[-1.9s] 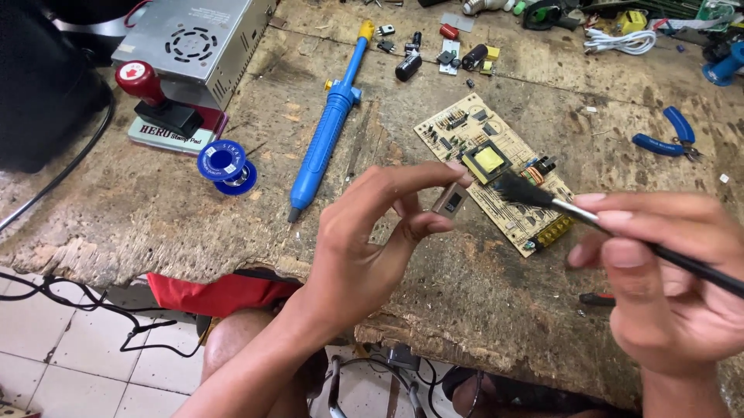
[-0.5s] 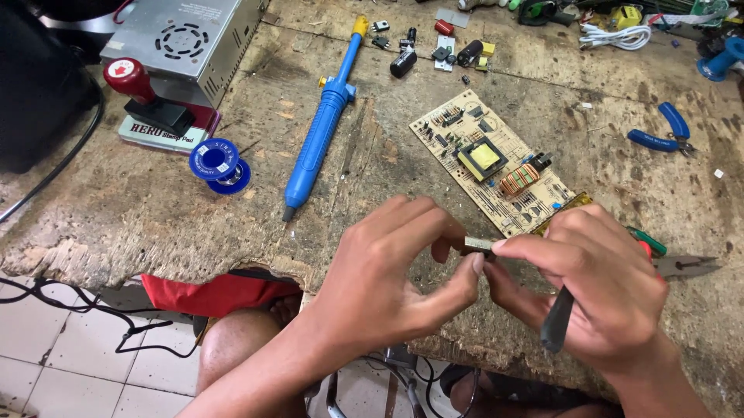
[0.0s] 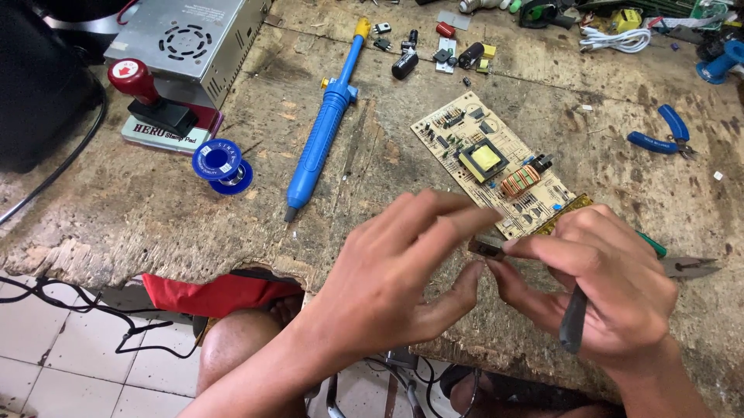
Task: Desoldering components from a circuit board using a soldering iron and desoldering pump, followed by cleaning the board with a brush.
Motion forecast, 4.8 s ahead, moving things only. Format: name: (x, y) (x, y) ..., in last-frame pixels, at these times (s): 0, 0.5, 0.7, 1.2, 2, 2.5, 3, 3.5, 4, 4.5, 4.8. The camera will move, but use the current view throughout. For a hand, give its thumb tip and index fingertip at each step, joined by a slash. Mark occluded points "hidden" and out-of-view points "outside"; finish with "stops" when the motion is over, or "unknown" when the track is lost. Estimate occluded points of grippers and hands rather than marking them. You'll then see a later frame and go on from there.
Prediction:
small metal slide switch: (487, 246) (480, 231) (478, 225) (468, 203) (461, 195) (464, 198) (461, 193) (463, 197) (463, 202) (466, 203) (470, 209)
black-handled brush: (575, 313) (660, 256) (656, 247) (609, 266) (641, 272) (649, 262) (613, 256) (603, 251) (602, 235) (616, 231) (627, 228)
left hand: (480, 265)/(493, 214) (469, 234)/(481, 216) (468, 228)/(479, 213) (462, 228)/(473, 201) (452, 218)/(460, 203) (459, 223)/(459, 204) (463, 223)/(451, 198) (458, 218)/(451, 199) (461, 222)/(453, 197) (459, 216)/(457, 196) (458, 219)/(463, 195)
right hand: (492, 264)/(522, 240) (662, 269)/(619, 210) (726, 296)/(692, 258) (629, 293)/(615, 279) (676, 299)/(657, 288) (686, 298)/(660, 281) (607, 262)/(600, 257) (603, 258)/(595, 245) (591, 233)/(590, 221) (608, 239)/(610, 224) (626, 236)/(623, 220)

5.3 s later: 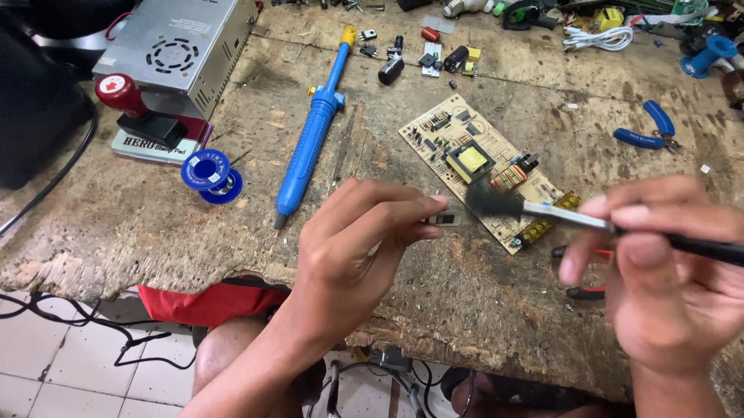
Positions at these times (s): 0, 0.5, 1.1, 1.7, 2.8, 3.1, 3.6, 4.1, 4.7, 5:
small metal slide switch: (444, 218) (440, 213) (457, 219) (431, 209) (421, 207) (420, 207) (409, 201) (390, 218) stops
black-handled brush: (610, 226) (550, 177) (555, 182) (505, 217) (520, 225) (510, 230) (547, 163) (466, 163) (484, 161) (478, 179)
circuit board: (484, 171) (484, 171) (488, 177) (459, 219) (450, 215) (452, 234) (455, 242) stops
left hand: (435, 221)/(439, 204) (444, 225)/(440, 201) (460, 235)/(458, 211) (423, 218)/(431, 201) (411, 211)/(413, 199) (414, 214)/(415, 201) (407, 208)/(402, 194) (384, 224)/(382, 218) (388, 225)/(383, 220) (389, 228)/(384, 220)
right hand: (636, 244)/(631, 224) (549, 183)/(528, 157) (485, 190)/(516, 160) (484, 247)/(471, 200) (483, 252)/(483, 200) (483, 268)/(472, 221) (548, 157)/(525, 162) (461, 159)/(454, 159) (479, 158)/(472, 154) (474, 174)/(462, 174)

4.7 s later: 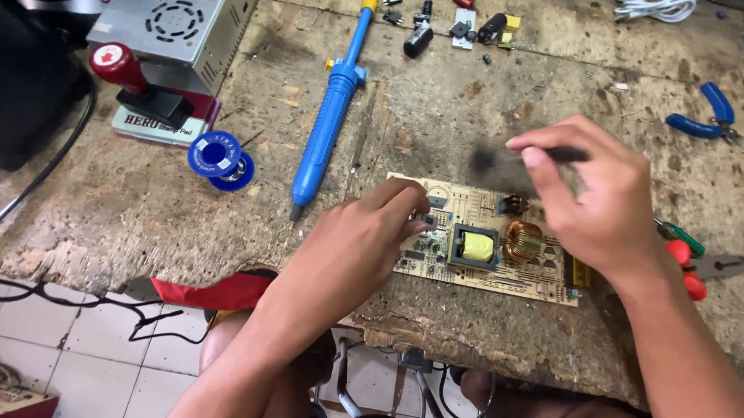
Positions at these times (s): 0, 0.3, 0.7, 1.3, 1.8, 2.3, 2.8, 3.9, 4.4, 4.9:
small metal slide switch: (427, 219) (426, 221) (429, 220) (439, 204) (442, 196) (455, 206) (452, 211) (490, 202) (496, 212) (493, 217)
black-handled brush: (535, 157) (527, 177) (512, 183) (554, 173) (577, 169) (565, 158) (614, 186) stops
left hand: (419, 225)/(413, 220) (420, 229)/(414, 220) (425, 229)/(420, 217) (432, 209)/(423, 202) (410, 202)/(425, 191) (449, 210)/(451, 198) (448, 218)/(449, 203) (477, 226)/(474, 193) (500, 242)/(489, 202) (494, 246)/(472, 197)
right hand: (528, 152)/(518, 147) (521, 171)/(504, 169) (512, 182)/(496, 175) (544, 175)/(533, 163) (563, 172)/(550, 166) (558, 160)/(531, 144) (479, 239)/(469, 207) (496, 213)/(503, 183) (493, 229)/(492, 189) (486, 214)/(489, 191)

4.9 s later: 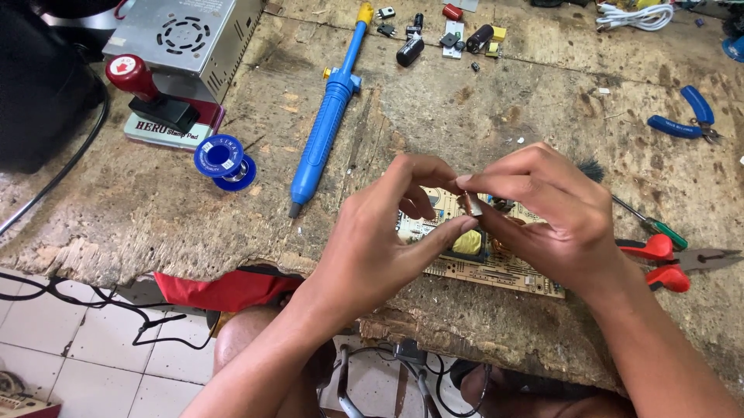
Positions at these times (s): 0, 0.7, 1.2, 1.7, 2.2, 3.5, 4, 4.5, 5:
small metal slide switch: (471, 203) (483, 181) (468, 191) (467, 193) (474, 192) (452, 179) (455, 185) (468, 212) (466, 76)
black-handled brush: (585, 171) (585, 171) hidden hidden hidden (584, 162) (574, 172) (563, 182) (563, 182)
left hand: (471, 227)/(450, 183) (467, 215)/(456, 188) (470, 212)/(456, 185) (443, 199)/(450, 184) (469, 220)/(465, 181) (444, 202)/(437, 165) (444, 205)/(444, 179) (445, 209)/(429, 159) (438, 203)/(423, 166)
right hand: (467, 203)/(468, 180) (484, 188)/(496, 164) (474, 191)/(483, 175) (473, 202)/(484, 172) (472, 207)/(489, 183) (631, 149)/(646, 139) (521, 154)/(524, 118) (468, 226)/(470, 213) (460, 217)/(464, 174)

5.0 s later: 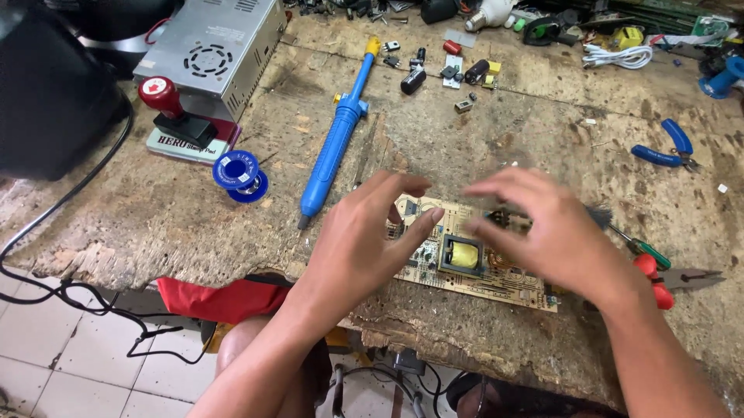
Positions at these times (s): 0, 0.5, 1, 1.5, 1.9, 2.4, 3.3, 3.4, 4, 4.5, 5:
circuit board: (472, 250) (467, 244) (491, 145) (514, 173) (530, 183) (486, 182) (462, 193) (462, 193) (466, 194) (461, 200) (461, 200)
left hand: (440, 218)/(427, 184) (433, 203)/(419, 172) (429, 195)/(408, 146) (445, 215)/(462, 178) (413, 202)/(462, 185) (420, 194)/(421, 169) (434, 245)/(408, 228) (437, 245)/(411, 230) (422, 218)/(398, 203) (351, 171)/(327, 152) (342, 172)/(317, 151)
right hand: (460, 231)/(463, 194) (444, 274)/(450, 230) (495, 208)/(517, 161) (525, 205)/(524, 195) (662, 140)/(573, 231) (560, 194)/(543, 208) (536, 219)/(551, 238) (538, 221)/(548, 240) (533, 229)/(536, 225) (523, 221)/(530, 231) (539, 191)/(543, 193)

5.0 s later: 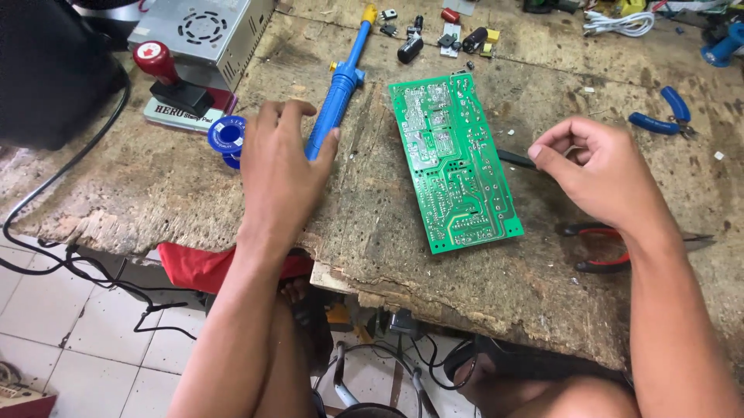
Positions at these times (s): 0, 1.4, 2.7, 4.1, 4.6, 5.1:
blue solder spool: (231, 140) (478, 208) (446, 179) (386, 183) (386, 187) (392, 207)
left hand: (335, 134)/(310, 114) (498, 222)/(508, 177) (466, 193)/(446, 157) (403, 203)/(405, 166) (401, 212)/(407, 175) (400, 234)/(416, 197)
right hand: (531, 151)/(535, 153) (494, 254)/(507, 197) (483, 210)/(482, 168) unknown

